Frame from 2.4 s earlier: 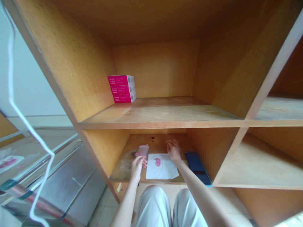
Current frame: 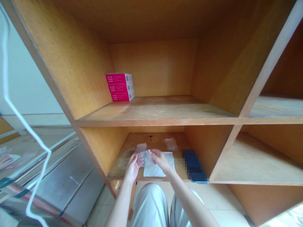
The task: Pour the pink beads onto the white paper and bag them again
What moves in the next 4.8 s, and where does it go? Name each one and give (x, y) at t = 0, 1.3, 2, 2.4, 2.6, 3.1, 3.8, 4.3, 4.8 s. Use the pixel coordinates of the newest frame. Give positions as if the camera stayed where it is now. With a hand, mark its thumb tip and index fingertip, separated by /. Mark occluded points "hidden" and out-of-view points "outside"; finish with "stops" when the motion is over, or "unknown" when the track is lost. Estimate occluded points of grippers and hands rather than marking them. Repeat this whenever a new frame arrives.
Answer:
left hand: (138, 156)/(138, 155) (144, 159)/(145, 162) (142, 161)/(145, 162) (141, 162)/(144, 163) (141, 161)/(143, 163) (141, 159)/(142, 161) (138, 159)/(138, 153) (138, 158)/(137, 151) (144, 163)/(143, 157)
right hand: (151, 153)/(150, 152) (148, 161)/(146, 166) (146, 161)/(144, 162) (147, 160)/(146, 161) (148, 158)/(147, 157) (148, 157)/(145, 157) (148, 153)/(145, 153) (145, 157)/(145, 159) (145, 156)/(144, 156)

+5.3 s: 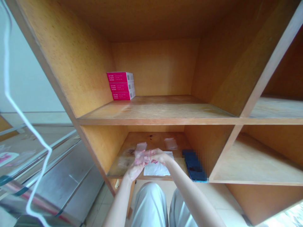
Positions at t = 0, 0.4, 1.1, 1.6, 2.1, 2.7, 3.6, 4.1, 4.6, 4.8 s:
small clear plastic zip bag: (142, 156) (142, 156) (142, 155) (144, 155) (149, 156) (149, 156) (142, 153) stops
left hand: (145, 162)/(145, 151) (144, 161)/(144, 152) (143, 159)/(143, 152) (145, 159)/(145, 152) (152, 160)/(150, 153) (152, 160)/(150, 154) (144, 156)/(143, 150) stops
right hand: (145, 159)/(144, 158) (148, 158)/(144, 157) (163, 148)/(159, 145) (163, 148)/(157, 147) stops

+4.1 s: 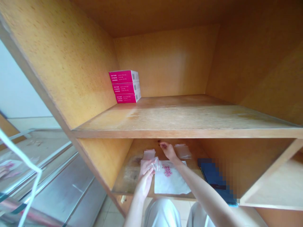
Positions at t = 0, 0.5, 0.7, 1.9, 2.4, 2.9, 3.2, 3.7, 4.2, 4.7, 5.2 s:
small clear plastic zip bag: (151, 165) (150, 165) (150, 165) (164, 169) (164, 172) (163, 174) (163, 176) (164, 178) (164, 179) stops
left hand: (152, 169)/(151, 161) (152, 168)/(151, 161) (152, 168)/(151, 161) (157, 171)/(159, 164) (160, 173)/(162, 168) (161, 173)/(162, 173) (160, 173)/(161, 174) (163, 177)/(164, 176) (163, 177)/(164, 179) (163, 175)/(164, 175) (161, 174)/(163, 175)
right hand: (161, 146)/(159, 145) (164, 170)/(157, 169) (164, 173)/(156, 173) (171, 168)/(169, 166) (173, 169)/(170, 167) (170, 172)/(169, 174) (170, 172)/(170, 176) (168, 174)/(167, 177) (165, 177)/(165, 179) (166, 175)/(166, 177) (168, 174)/(168, 179)

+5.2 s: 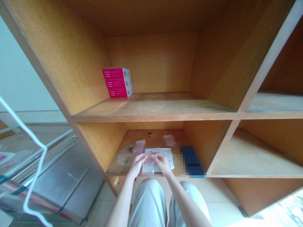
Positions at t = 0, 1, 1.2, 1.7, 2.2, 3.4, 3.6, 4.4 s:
small clear plastic zip bag: (149, 162) (148, 161) (149, 159) (151, 157) (148, 153) (167, 138) (168, 139) (169, 140)
right hand: (153, 156)/(153, 161) (154, 155)/(155, 161) (156, 153)/(155, 160) (158, 152)/(157, 156) (153, 157)/(156, 156) (171, 138)/(169, 138) (172, 140)/(170, 140) (161, 150)/(159, 146)

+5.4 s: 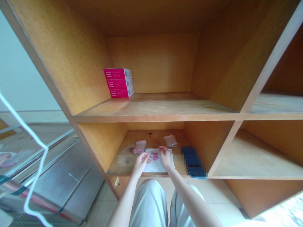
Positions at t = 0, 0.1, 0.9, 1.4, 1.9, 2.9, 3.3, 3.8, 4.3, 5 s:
small clear plastic zip bag: (141, 146) (141, 146) (140, 146) (137, 142) (142, 152) (140, 153) (140, 155) stops
left hand: (149, 155)/(149, 157) (149, 155)/(149, 157) (140, 151)/(140, 150) (131, 141)/(129, 142) (136, 152)/(135, 152) (138, 157)/(135, 153) (142, 157)/(142, 158) (142, 157)/(143, 158) (142, 157)/(141, 160) (141, 158)/(140, 160)
right hand: (162, 151)/(159, 147) (162, 151)/(159, 147) (162, 152)/(160, 148) (162, 152)/(160, 148) (162, 152)/(159, 149) (147, 152)/(145, 152) (146, 157)/(142, 159) (145, 158)/(142, 160) (145, 158)/(142, 160) (149, 154)/(147, 153)

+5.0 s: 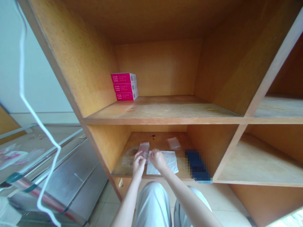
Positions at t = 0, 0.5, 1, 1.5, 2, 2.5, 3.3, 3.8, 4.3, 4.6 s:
small clear plastic zip bag: (145, 157) (145, 156) (146, 154) (147, 150) (146, 151) (147, 155) (153, 153) (153, 153) (155, 151) (153, 151)
left hand: (145, 159)/(145, 162) (143, 155)/(144, 155) (142, 157)/(141, 151) (144, 159)/(144, 152) (148, 156)/(146, 146) (149, 159)/(147, 151) (157, 160)/(154, 148) (157, 159)/(155, 148) (158, 157)/(157, 147) (158, 156)/(157, 149)
right hand: (153, 156)/(151, 155) (149, 155)/(149, 159) (151, 156)/(150, 158) (150, 148)/(151, 151) (152, 152)/(151, 153) (165, 147)/(159, 145) (162, 147)/(156, 146) (162, 146)/(157, 145) (165, 147)/(158, 146) (166, 148)/(161, 147)

